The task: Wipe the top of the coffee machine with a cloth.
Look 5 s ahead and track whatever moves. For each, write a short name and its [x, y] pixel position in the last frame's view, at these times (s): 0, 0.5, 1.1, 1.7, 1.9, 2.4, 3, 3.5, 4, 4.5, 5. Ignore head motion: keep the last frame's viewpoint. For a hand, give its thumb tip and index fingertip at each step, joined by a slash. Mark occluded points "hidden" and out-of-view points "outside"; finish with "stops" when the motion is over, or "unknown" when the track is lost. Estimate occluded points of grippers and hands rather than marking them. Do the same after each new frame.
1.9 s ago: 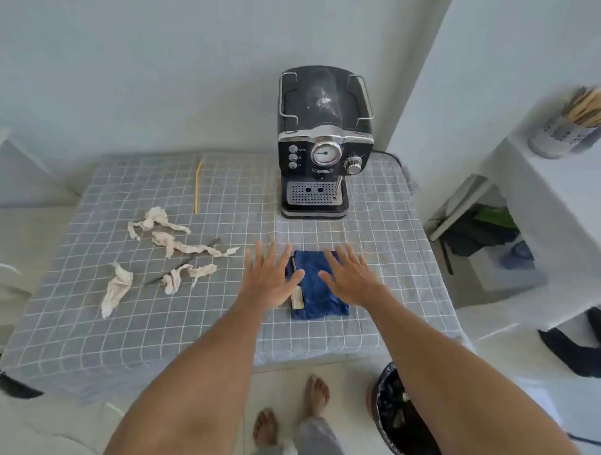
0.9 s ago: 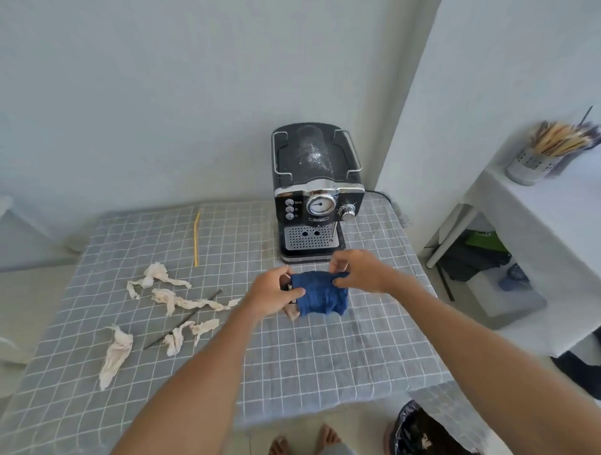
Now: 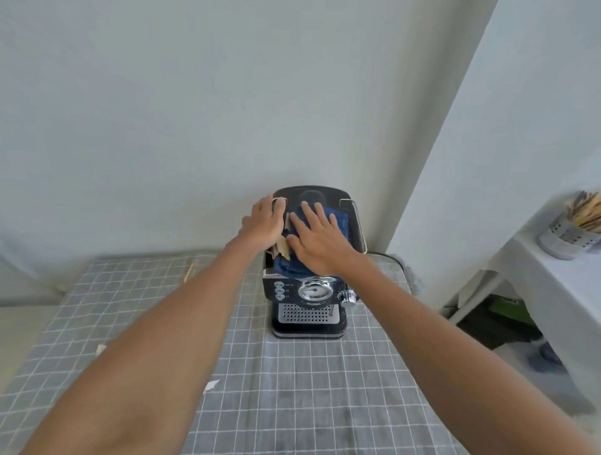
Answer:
blue cloth with tan trim: [312, 244] [312, 242] [308, 212] [309, 209] [307, 229] [305, 226] [309, 249] [307, 217] [305, 210] [305, 223] [304, 225]
left hand: [280, 199]/[278, 204] [273, 197]/[273, 193] [272, 197]/[276, 192] [269, 196]/[276, 191] [268, 196]/[276, 191] [267, 197]/[277, 194] [268, 199]/[280, 194] [269, 203]/[275, 194] [268, 205]/[275, 194] [269, 208]/[257, 198] [269, 206]/[269, 197]
right hand: [291, 235]/[294, 215] [296, 240]/[298, 216] [296, 205]/[306, 186] [293, 197]/[305, 187] [296, 227]/[306, 203] [292, 221]/[298, 198] [298, 252]/[296, 226] [295, 212]/[299, 192] [295, 203]/[300, 184] [294, 216]/[299, 193] [283, 228]/[289, 206]

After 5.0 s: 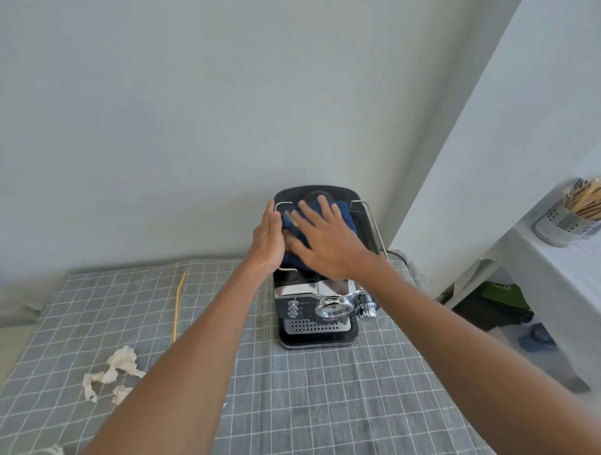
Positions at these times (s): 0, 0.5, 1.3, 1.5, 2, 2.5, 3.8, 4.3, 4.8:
blue cloth with tan trim: [316, 233] [310, 207] [319, 250] [318, 226] [327, 231] [334, 227] [329, 245] [322, 255] [312, 219]
right hand: [293, 237]/[295, 210] [304, 199]/[301, 187] [320, 245]/[305, 225] [308, 214]/[308, 191] [307, 228]/[319, 203] [322, 233]/[345, 211] [315, 251]/[325, 224] [317, 265]/[313, 250] [303, 219]/[301, 196]

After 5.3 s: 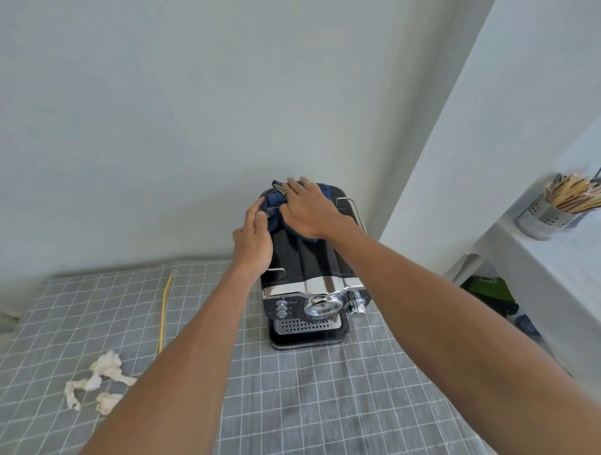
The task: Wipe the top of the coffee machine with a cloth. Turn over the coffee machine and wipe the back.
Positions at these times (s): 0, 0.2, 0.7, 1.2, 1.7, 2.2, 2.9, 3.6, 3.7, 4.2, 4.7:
blue cloth with tan trim: [294, 207] [301, 232] [308, 239] [309, 241] [316, 248] [337, 257] [329, 437] [322, 427] stops
left hand: [256, 213]/[262, 200] [256, 213]/[263, 201] [256, 214]/[263, 201] [259, 209]/[266, 205] [311, 227]/[297, 218] [322, 245]/[302, 223] [311, 438]/[306, 409] [242, 284]/[247, 290] [241, 248]/[245, 254] [277, 226]/[268, 218] [271, 227]/[272, 219]
right hand: [284, 202]/[287, 186] [287, 248]/[285, 223] [299, 237]/[298, 211] [297, 244]/[298, 217] [332, 233]/[333, 226] [363, 243]/[358, 233] [350, 419]/[340, 410] [398, 266]/[388, 265] [390, 242]/[382, 237] [356, 222]/[361, 217] [358, 220]/[359, 234]

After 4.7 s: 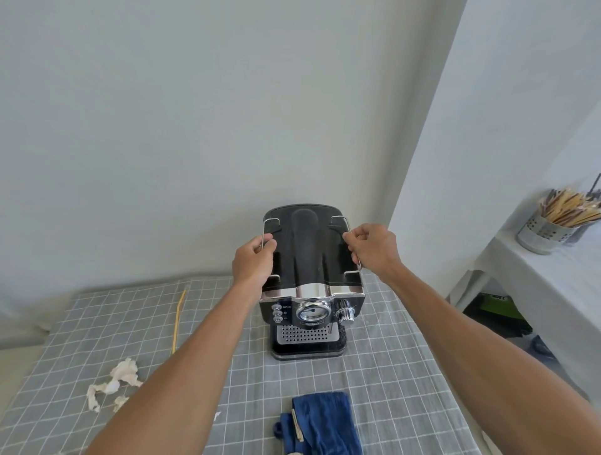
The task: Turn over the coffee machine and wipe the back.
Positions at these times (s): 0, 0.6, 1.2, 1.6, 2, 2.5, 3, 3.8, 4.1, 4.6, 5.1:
blue cloth with tan trim: [321, 427] [321, 427] [321, 427] [321, 427] [321, 427] [321, 427] [322, 443] [361, 314] [325, 286] [299, 290] [292, 296]
black and chrome coffee machine: [310, 280] [289, 275] [287, 279] [287, 279] [290, 275] stops
left hand: [271, 241]/[272, 234] [262, 225]/[265, 217] [241, 240]/[234, 240] [238, 246]/[233, 249] [237, 234]/[234, 240] [285, 255]/[281, 235] [285, 252]/[280, 230] [288, 251]/[279, 238] [288, 247]/[278, 236] stops
right hand: [348, 234]/[350, 247] [319, 254]/[320, 263] [330, 237]/[328, 251] [329, 237]/[327, 254] [325, 247]/[321, 260] [311, 403]/[310, 379] [323, 454]/[327, 419] [359, 309]/[358, 319] [293, 293]/[310, 280] [261, 313]/[264, 300] [259, 313]/[267, 289]

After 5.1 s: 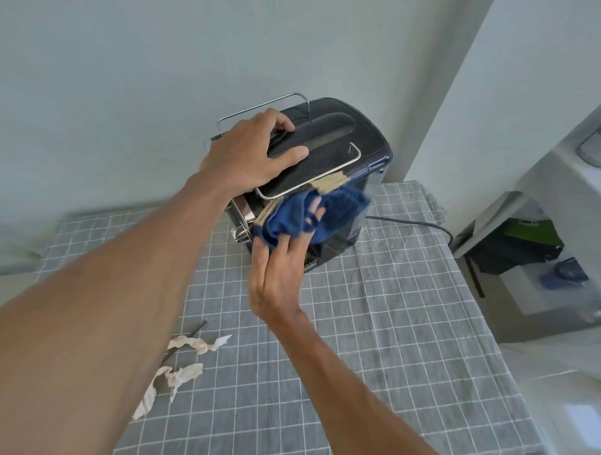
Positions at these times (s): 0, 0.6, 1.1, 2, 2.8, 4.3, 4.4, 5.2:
blue cloth with tan trim: [310, 212] [366, 185] [334, 198] [312, 220] [335, 213] [323, 231] [335, 224] [310, 267]
right hand: [268, 232]/[276, 204] [341, 181]/[374, 168] [316, 200]/[343, 169] [298, 220]/[324, 202] [326, 210]/[344, 198] [311, 235]/[310, 227] [330, 224]/[345, 213] [311, 273]/[305, 271]

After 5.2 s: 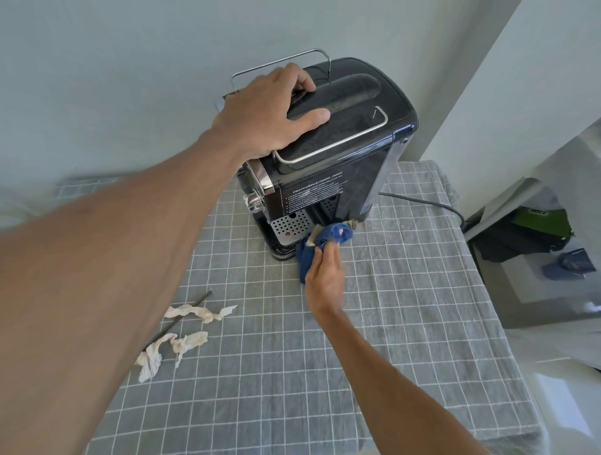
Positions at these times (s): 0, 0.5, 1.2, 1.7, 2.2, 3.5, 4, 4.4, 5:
blue cloth with tan trim: [322, 244] [287, 242] [286, 242] [299, 240] [301, 235] [343, 250] [336, 241] [340, 237] [305, 254]
right hand: [321, 251]/[314, 248] [284, 270]/[278, 244] [281, 265]/[278, 240] [290, 251]/[291, 237] [291, 242]/[295, 231] [372, 249]/[367, 245] [355, 231]/[352, 223] [346, 239]/[354, 222] [314, 278]/[300, 245]

